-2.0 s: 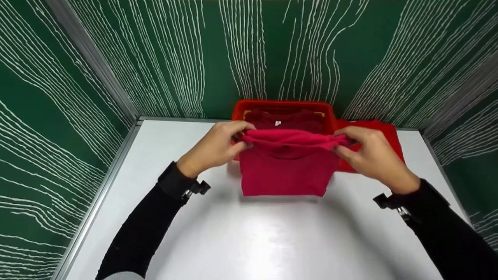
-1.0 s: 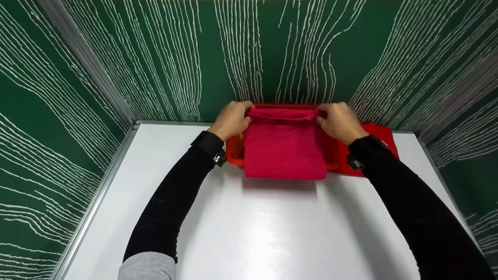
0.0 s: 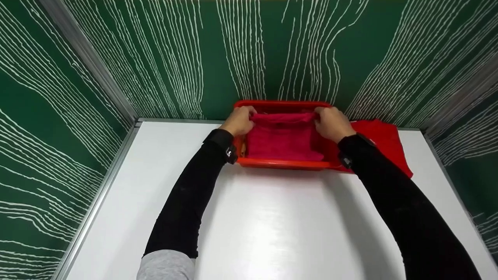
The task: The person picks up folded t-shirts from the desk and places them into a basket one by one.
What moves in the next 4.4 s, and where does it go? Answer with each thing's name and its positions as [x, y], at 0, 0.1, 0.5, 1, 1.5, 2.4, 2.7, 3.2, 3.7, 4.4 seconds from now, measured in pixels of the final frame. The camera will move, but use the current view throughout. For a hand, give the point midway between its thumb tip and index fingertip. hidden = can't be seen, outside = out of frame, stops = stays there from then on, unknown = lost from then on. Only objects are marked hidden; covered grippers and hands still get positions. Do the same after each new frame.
folded red t-shirt: [375, 145] [375, 145] [375, 145] [375, 145] [375, 145] [375, 145] [375, 145] [367, 147] [369, 154] [375, 173]
left hand: [265, 117] [265, 115] [265, 106] [270, 121] [277, 140] [290, 162] [293, 186] [289, 197] [304, 200] [345, 194]
right hand: [325, 115] [325, 114] [325, 109] [316, 119] [314, 141] [335, 138] [366, 135] [370, 148] [374, 159] [378, 182]

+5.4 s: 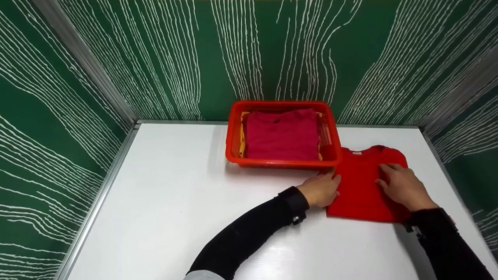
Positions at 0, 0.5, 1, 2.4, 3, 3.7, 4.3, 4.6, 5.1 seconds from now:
folded red t-shirt: [368, 185] [367, 197] [361, 211] [283, 210] [281, 210] [281, 210] [283, 208] [284, 204] [283, 189]
left hand: [350, 183] [349, 197] [340, 218] [269, 206] [253, 174] [258, 176] [256, 174] [257, 171] [255, 160]
right hand: [390, 172] [389, 185] [382, 197] [304, 197] [329, 175] [321, 176] [327, 178] [331, 175] [336, 165]

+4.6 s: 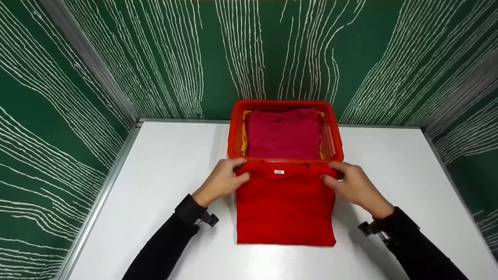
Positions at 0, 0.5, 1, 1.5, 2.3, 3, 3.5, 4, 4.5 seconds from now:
folded red t-shirt: [286, 202] [285, 187] [288, 154] [287, 138] [283, 136] stops
left hand: [259, 169] [257, 158] [257, 133] [258, 104] [261, 105] [261, 106] [260, 100] [269, 111] [269, 116]
right hand: [333, 174] [338, 164] [348, 138] [342, 109] [329, 112] [327, 111] [331, 110] [315, 115] [315, 122]

